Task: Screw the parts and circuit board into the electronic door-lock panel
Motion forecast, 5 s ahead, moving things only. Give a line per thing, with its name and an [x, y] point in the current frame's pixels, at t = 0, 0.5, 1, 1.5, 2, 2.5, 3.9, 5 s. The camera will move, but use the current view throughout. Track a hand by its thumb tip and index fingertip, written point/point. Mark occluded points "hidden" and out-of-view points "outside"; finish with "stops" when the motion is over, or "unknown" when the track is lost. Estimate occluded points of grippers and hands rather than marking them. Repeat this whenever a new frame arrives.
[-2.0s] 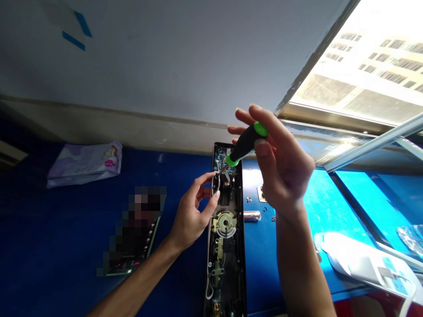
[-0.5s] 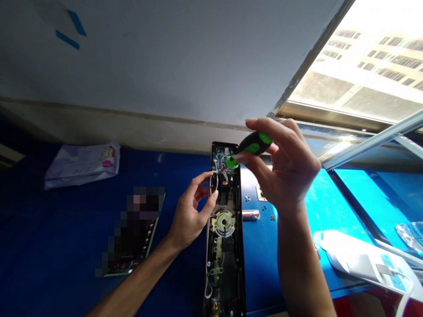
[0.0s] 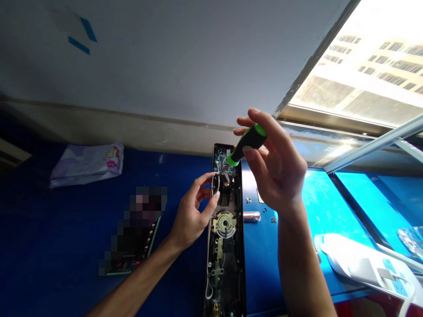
green and black screwdriver: [242, 148] [234, 157] [238, 160] [243, 155] [290, 147] [282, 171] [272, 166] [278, 157]
small screw: hidden hidden hidden hidden hidden [259, 200] [259, 200] [237, 205]
left hand: [218, 194]/[214, 174] [219, 194]/[215, 174] [219, 195]/[212, 169] [219, 194]/[212, 169] [219, 192]/[205, 164] [233, 191]/[244, 183] [248, 201]/[251, 198] [231, 209]/[232, 199]
right hand: [247, 155]/[247, 115] [228, 168]/[227, 130] [233, 172]/[241, 139] [236, 160]/[240, 126] [277, 151]/[315, 110] [275, 173]/[279, 161] [263, 168]/[267, 156] [273, 145]/[284, 128]

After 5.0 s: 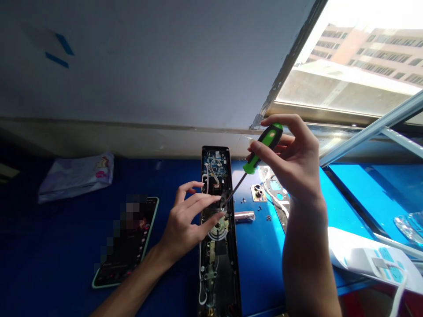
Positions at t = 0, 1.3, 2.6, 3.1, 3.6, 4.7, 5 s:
green and black screwdriver: [258, 155] [252, 155] [251, 156] [251, 157] [245, 164] [250, 164] [236, 163]
small screw: [223, 206] [214, 206] [213, 206] [214, 206] [216, 209] [217, 200] [208, 188]
left hand: [220, 211]/[221, 201] [215, 207]/[213, 210] [217, 207]/[215, 208] [217, 209]/[216, 208] [220, 211]/[219, 211] [199, 193]/[201, 181] [198, 191]/[201, 182]
right hand: [251, 144]/[261, 127] [241, 151]/[259, 129] [239, 159]/[256, 128] [240, 164]/[256, 130] [238, 178]/[246, 130] [238, 178]/[255, 135] [227, 173]/[236, 142]

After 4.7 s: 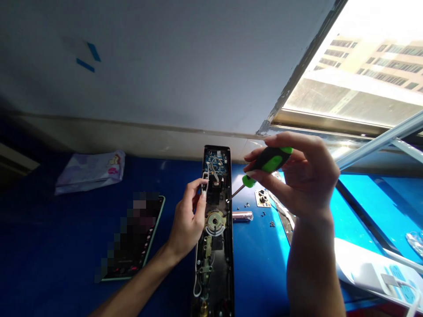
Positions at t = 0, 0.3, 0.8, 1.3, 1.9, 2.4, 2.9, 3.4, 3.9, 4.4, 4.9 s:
green and black screwdriver: [260, 168] [246, 167] [242, 164] [242, 158] [226, 166] [238, 167] [239, 161] [240, 158] [244, 163] [237, 163] [236, 165]
small screw: [227, 201] [220, 190] [220, 186] [221, 187] hidden hidden hidden hidden hidden hidden hidden
right hand: [247, 181]/[267, 142] [236, 176]/[248, 147] [233, 173]/[239, 147] [256, 161]/[243, 130] [229, 170]/[218, 146] [227, 174]/[232, 149] [248, 160]/[237, 138] [251, 159]/[241, 130] [240, 167]/[248, 140] [238, 168]/[235, 146] [235, 171]/[232, 146]

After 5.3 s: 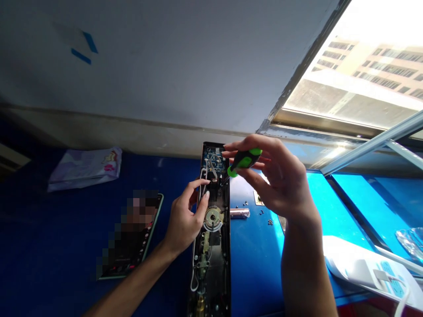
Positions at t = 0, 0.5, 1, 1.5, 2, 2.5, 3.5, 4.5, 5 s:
green and black screwdriver: [242, 163] [280, 154] [254, 161] [253, 161] [252, 163] [257, 164] [256, 167] [256, 168] [260, 170]
left hand: [210, 194]/[210, 184] [212, 194]/[199, 171] [212, 194]/[203, 174] stops
right hand: [240, 172]/[236, 147] [266, 155]/[284, 138] [243, 162]/[254, 152] [244, 164]/[254, 153] [244, 166]/[248, 154] [249, 164]/[243, 148] [247, 170]/[245, 150] [246, 169]/[248, 161] [254, 168]/[247, 156]

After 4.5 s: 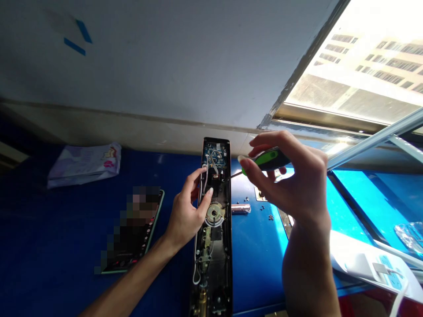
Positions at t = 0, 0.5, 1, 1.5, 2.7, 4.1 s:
green and black screwdriver: [259, 163] [263, 164] [260, 164] [242, 169] [208, 170] [235, 171]
right hand: [248, 164]/[251, 156] [256, 163]/[250, 150] [247, 163]/[247, 154] [238, 175]/[221, 159] [195, 183]/[187, 156] [223, 179]/[222, 159]

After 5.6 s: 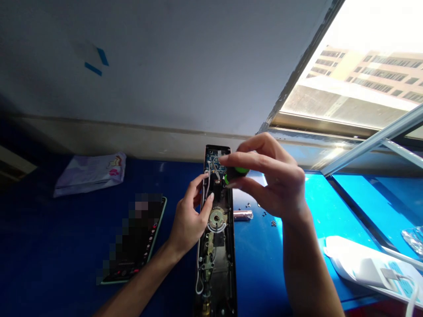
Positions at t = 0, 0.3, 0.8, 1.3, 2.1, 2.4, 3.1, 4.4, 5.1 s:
green and black screwdriver: [235, 173] [231, 182] [231, 170] [237, 176] [283, 160] [275, 174] [271, 173] [290, 175] [290, 173]
left hand: [214, 195]/[208, 175] [214, 196]/[208, 175] [214, 194]/[208, 175] [214, 195]/[208, 175] [214, 195]/[209, 173] [239, 210]/[247, 201] [244, 210]/[246, 205] [255, 205]/[250, 211] [251, 209]/[244, 205]
right hand: [229, 184]/[221, 159] [220, 198]/[217, 171] [236, 179]/[217, 153] [234, 182]/[227, 162] [271, 170]/[282, 139] [266, 175]/[268, 166] [265, 173]/[266, 164] [286, 175]/[287, 162] [283, 173]/[287, 163]

